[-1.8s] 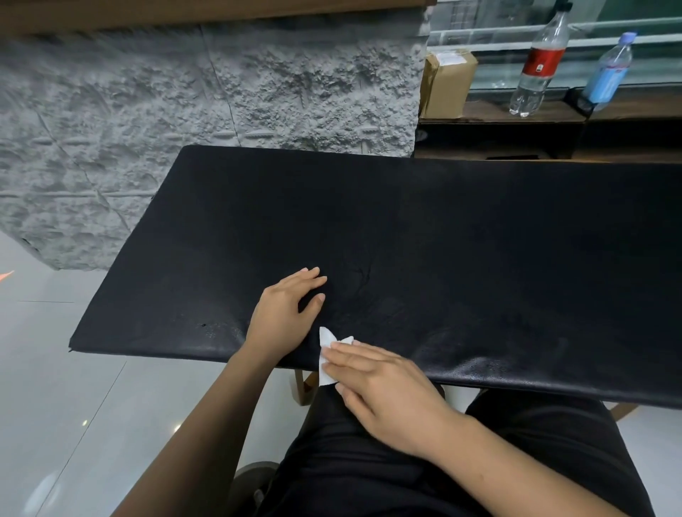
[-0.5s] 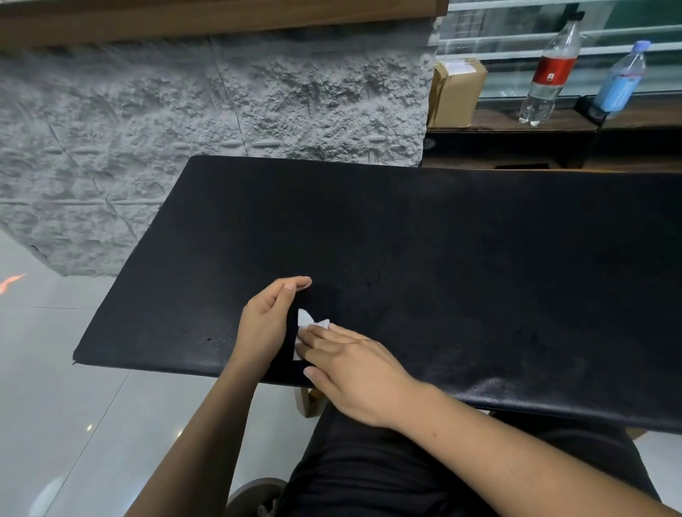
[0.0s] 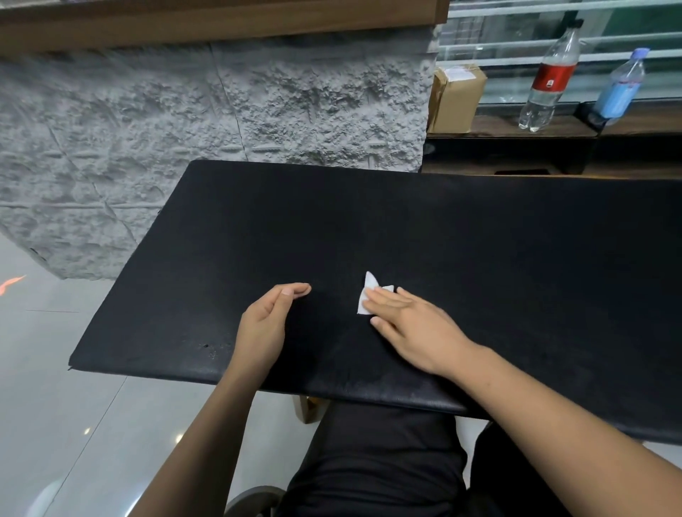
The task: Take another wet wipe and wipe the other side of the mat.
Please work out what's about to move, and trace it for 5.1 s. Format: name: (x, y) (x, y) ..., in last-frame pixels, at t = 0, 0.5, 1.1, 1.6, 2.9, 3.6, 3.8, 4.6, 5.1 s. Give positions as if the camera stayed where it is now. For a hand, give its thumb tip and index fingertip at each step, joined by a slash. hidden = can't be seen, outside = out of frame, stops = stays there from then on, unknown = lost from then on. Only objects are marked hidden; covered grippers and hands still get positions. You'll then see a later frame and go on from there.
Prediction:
white wet wipe: (371, 293) (388, 277) (330, 298) (392, 263) (376, 252) (366, 241) (350, 245) (395, 222) (355, 228)
left hand: (287, 289)/(307, 285) (287, 289)/(307, 286) (303, 277)/(314, 274) (314, 252)/(325, 250) stops
right hand: (376, 318)/(363, 298) (365, 301)/(375, 291) (328, 324)/(322, 301) (390, 285)/(383, 279) (375, 273)/(367, 256) (337, 268)/(356, 246) (334, 272)/(338, 254) (367, 241)/(385, 231) (338, 253)/(344, 237)

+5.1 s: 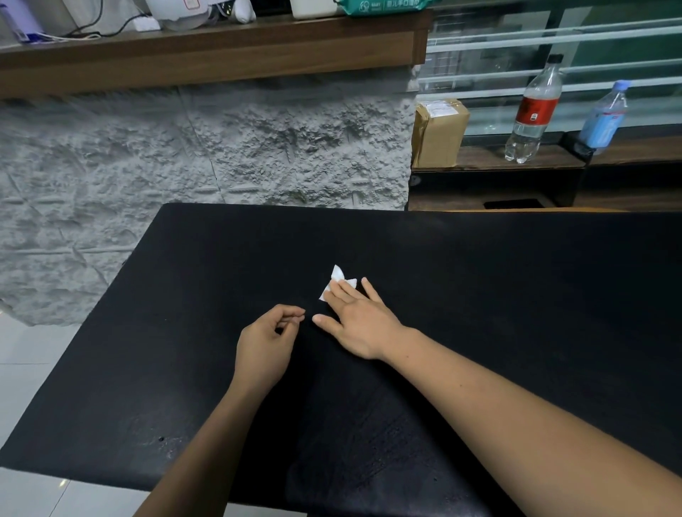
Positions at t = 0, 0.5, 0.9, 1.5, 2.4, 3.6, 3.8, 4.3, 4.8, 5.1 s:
white wet wipe: (337, 282) (370, 262) (385, 250) (345, 259) (359, 238) (359, 227) (339, 231) (366, 219) (365, 214) (335, 222)
right hand: (318, 314)/(326, 290) (367, 281)/(361, 269) (357, 269)/(374, 256) (342, 281)/(337, 267) (334, 262)/(351, 244) (333, 245)/(351, 233) (321, 252)/(331, 242) (360, 230)/(357, 229) (338, 233)/(356, 222) (327, 239)/(328, 231)

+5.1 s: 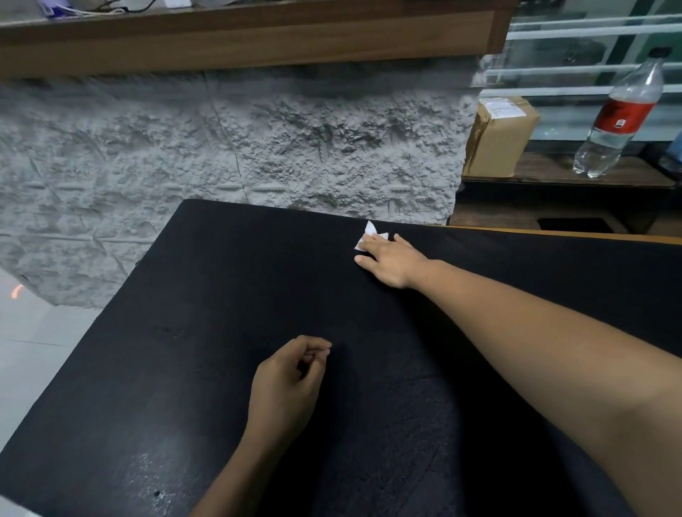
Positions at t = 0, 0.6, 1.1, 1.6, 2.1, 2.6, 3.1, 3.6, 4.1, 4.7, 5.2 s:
white wet wipe: (370, 236) (401, 224) (396, 226) (369, 253) (324, 334) (288, 430) (317, 489) outside outside outside outside
left hand: (321, 354)/(328, 348) (322, 354)/(329, 349) (323, 354)/(329, 349) (321, 354)/(330, 349) (311, 371)/(319, 348) (294, 445)/(301, 417) outside/(320, 497) outside outside outside outside
right hand: (359, 256)/(361, 244) (390, 239)/(390, 229) (406, 234)/(398, 225) (385, 263)/(373, 261) (346, 348)/(329, 338) (321, 447)/(296, 432) (378, 372)/(366, 362) (379, 372)/(376, 354) stops

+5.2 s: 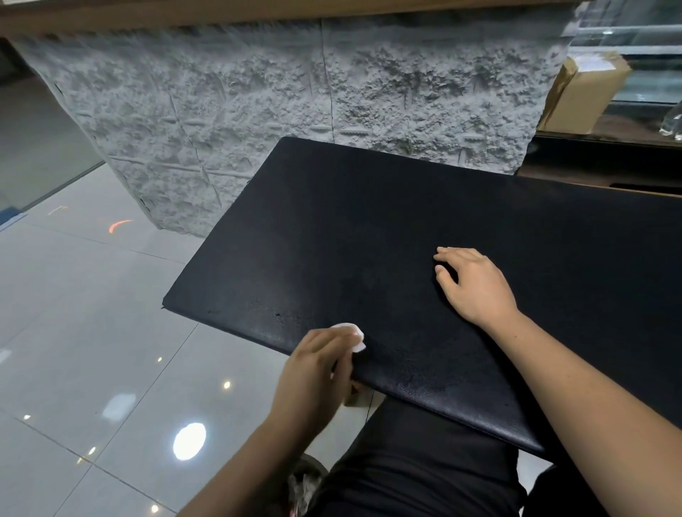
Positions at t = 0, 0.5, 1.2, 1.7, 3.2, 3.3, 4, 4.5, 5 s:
white wet wipe: (348, 337) (299, 303) (377, 310) (327, 275) (324, 257) (324, 257) (383, 269) (333, 245) (363, 247)
left hand: (345, 351)/(359, 339) (294, 315)/(301, 302) (369, 321)/(381, 309) (319, 284)/(332, 276) (318, 264)/(331, 258) (319, 264)/(331, 258) (374, 274)/(388, 270) (328, 251)/(338, 246) (359, 255)/(369, 250)

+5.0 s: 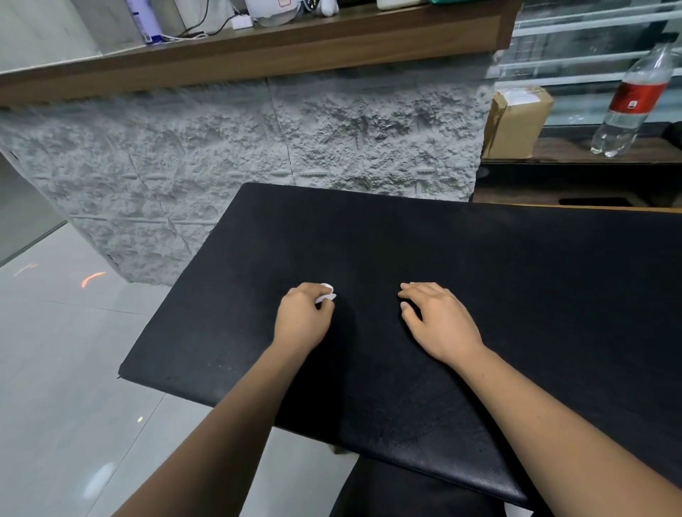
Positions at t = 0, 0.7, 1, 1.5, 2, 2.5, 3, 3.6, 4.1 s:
white wet wipe: (326, 292) (335, 286) (309, 275) (340, 269) (362, 268) (316, 251) (341, 243) (359, 240) (321, 226)
left hand: (322, 301)/(332, 294) (331, 292)/(342, 288) (303, 281)/(315, 274) (334, 279)/(345, 276) (354, 274)/(367, 267) (310, 257)/(320, 251) (333, 249)/(345, 245) (354, 243)/(360, 244) (312, 233)/(316, 239)
right hand: (407, 304)/(402, 294) (405, 304)/(400, 293) (404, 295)/(400, 289) (400, 248)/(397, 236) (394, 245)/(395, 230) stops

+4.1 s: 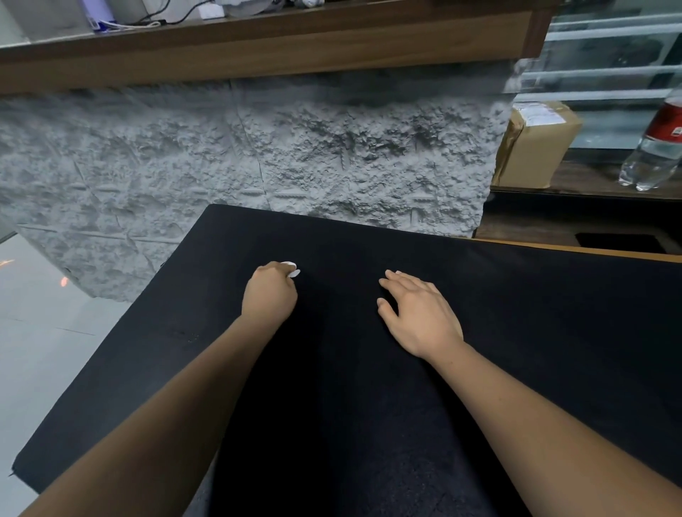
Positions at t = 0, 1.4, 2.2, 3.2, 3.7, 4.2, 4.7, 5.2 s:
white wet wipe: (291, 270) (299, 246) (363, 244) (296, 229) (285, 245) (266, 281) (252, 317) (231, 364)
left hand: (279, 278)/(284, 287) (286, 253)/(300, 243) (353, 247)/(365, 242) (286, 233)/(294, 226) (274, 250)/(288, 243) (252, 294)/(272, 284) (233, 338)/(259, 321) (207, 394)/(240, 371)
right hand: (383, 297)/(384, 278) (383, 296)/(382, 279) (382, 297)/(383, 279) (384, 297)/(383, 280) (383, 296)/(384, 279) (384, 299)/(384, 280) (381, 302)/(384, 284) (289, 350)/(279, 326)

